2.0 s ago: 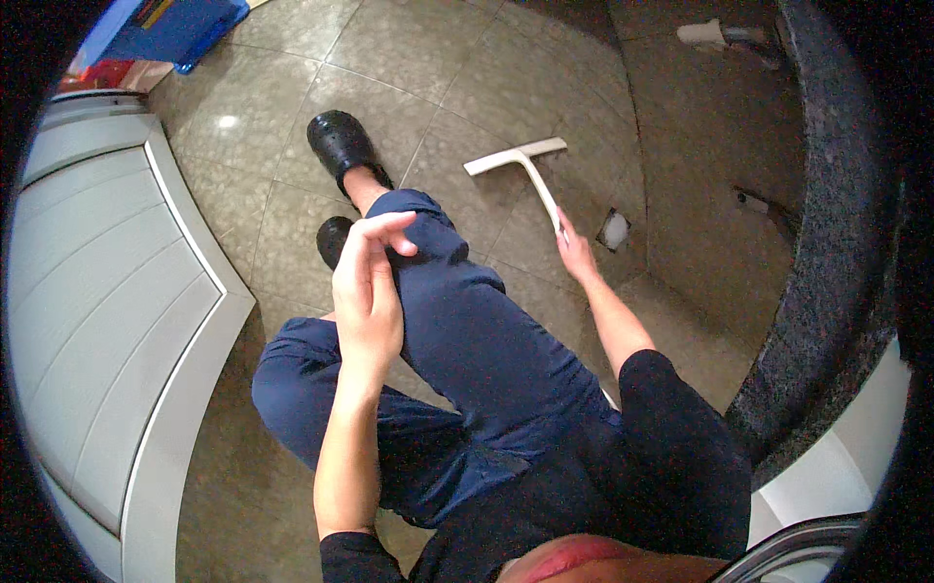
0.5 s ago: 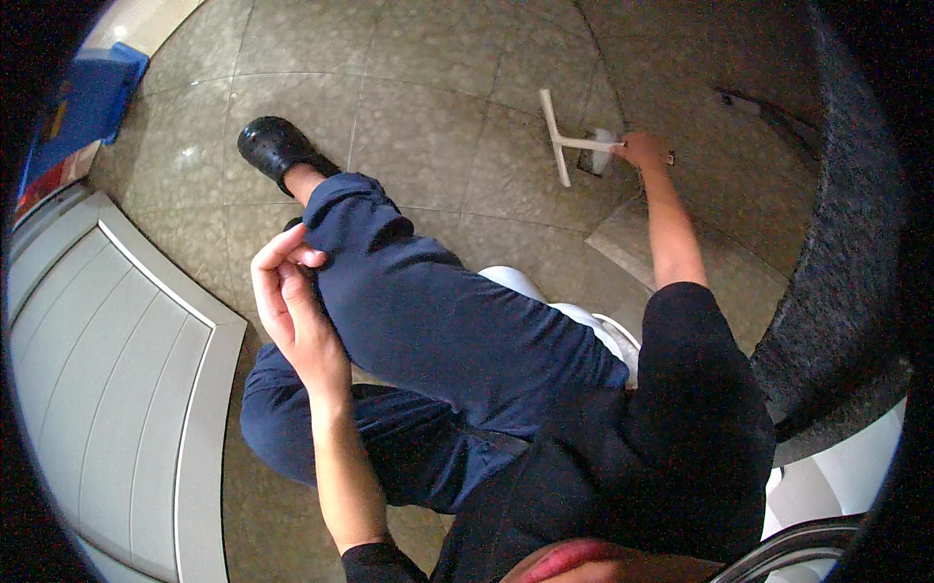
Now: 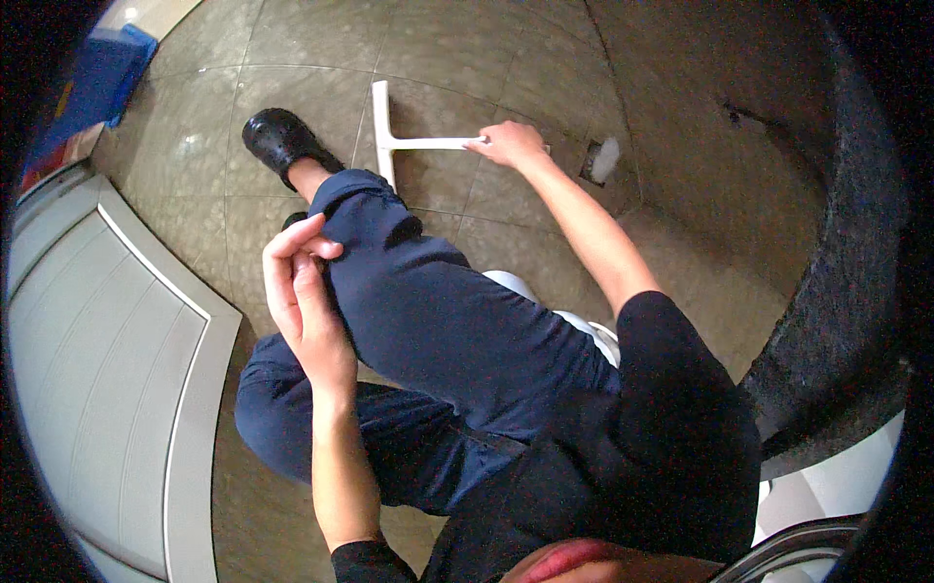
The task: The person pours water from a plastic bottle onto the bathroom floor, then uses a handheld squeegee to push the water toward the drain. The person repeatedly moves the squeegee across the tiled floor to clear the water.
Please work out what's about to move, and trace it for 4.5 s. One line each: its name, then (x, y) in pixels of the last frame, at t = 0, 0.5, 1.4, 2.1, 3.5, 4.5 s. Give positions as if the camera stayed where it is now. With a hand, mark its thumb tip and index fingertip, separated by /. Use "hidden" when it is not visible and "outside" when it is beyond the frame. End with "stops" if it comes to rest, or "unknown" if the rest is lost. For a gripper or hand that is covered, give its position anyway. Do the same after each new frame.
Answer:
white handheld squeegee: (407, 143) (531, 131) (413, 29) (271, 35) (459, 95) hidden
left hand: (302, 255)/(313, 221) (316, 230)/(331, 204) (319, 226)/(332, 202) (310, 217)/(320, 196) (321, 423)/(300, 412) (322, 466)/(324, 452)
right hand: (468, 148)/(487, 145) (581, 132)/(597, 132) (479, 47)/(485, 49) (328, 51)/(337, 56) (474, 126)/(490, 97) (501, 137)/(505, 103)

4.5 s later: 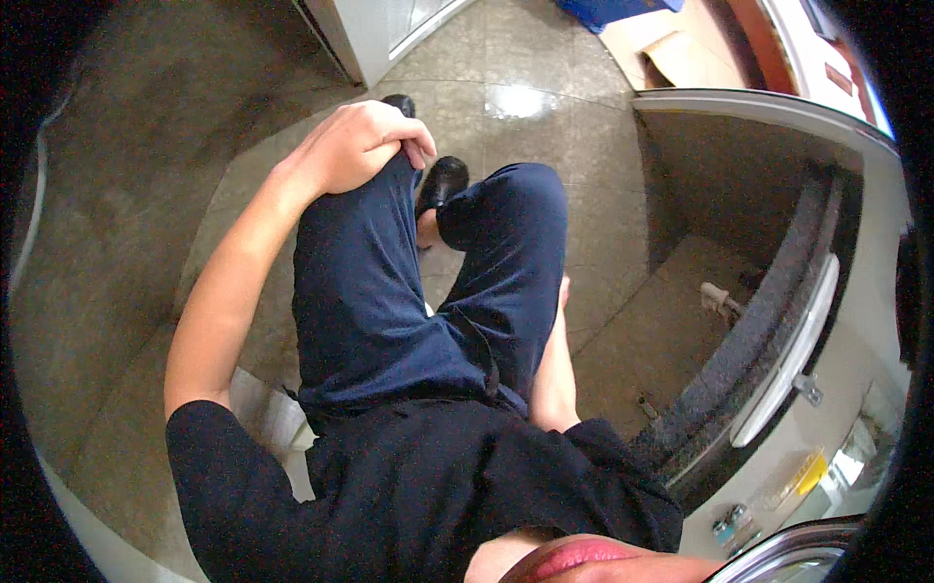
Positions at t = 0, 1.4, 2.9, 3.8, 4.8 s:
white handheld squeegee: hidden (538, 136) (520, 61) (524, 90) (539, 183)
left hand: (399, 142)/(419, 148) (344, 150)/(375, 138) (344, 160)/(370, 159) (338, 150)/(381, 111) (355, 336)/(372, 315)
right hand: (550, 273)/(567, 269) (549, 206)/(562, 182) (520, 105)/(525, 98) (524, 145)/(529, 136) (536, 207)/(536, 204)

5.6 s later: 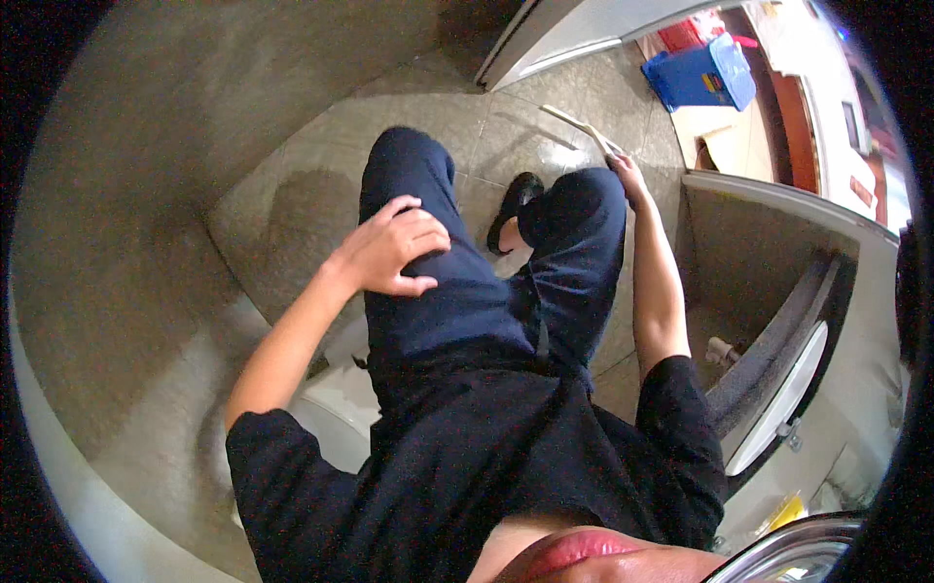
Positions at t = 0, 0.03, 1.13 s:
white handheld squeegee: (595, 136) (596, 135) (456, 128)
left hand: (435, 279)/(448, 248) (435, 281)/(447, 251) (348, 303)/(370, 288)
right hand: (615, 159)/(612, 161) (609, 157)/(608, 157) (495, 155)/(504, 147)

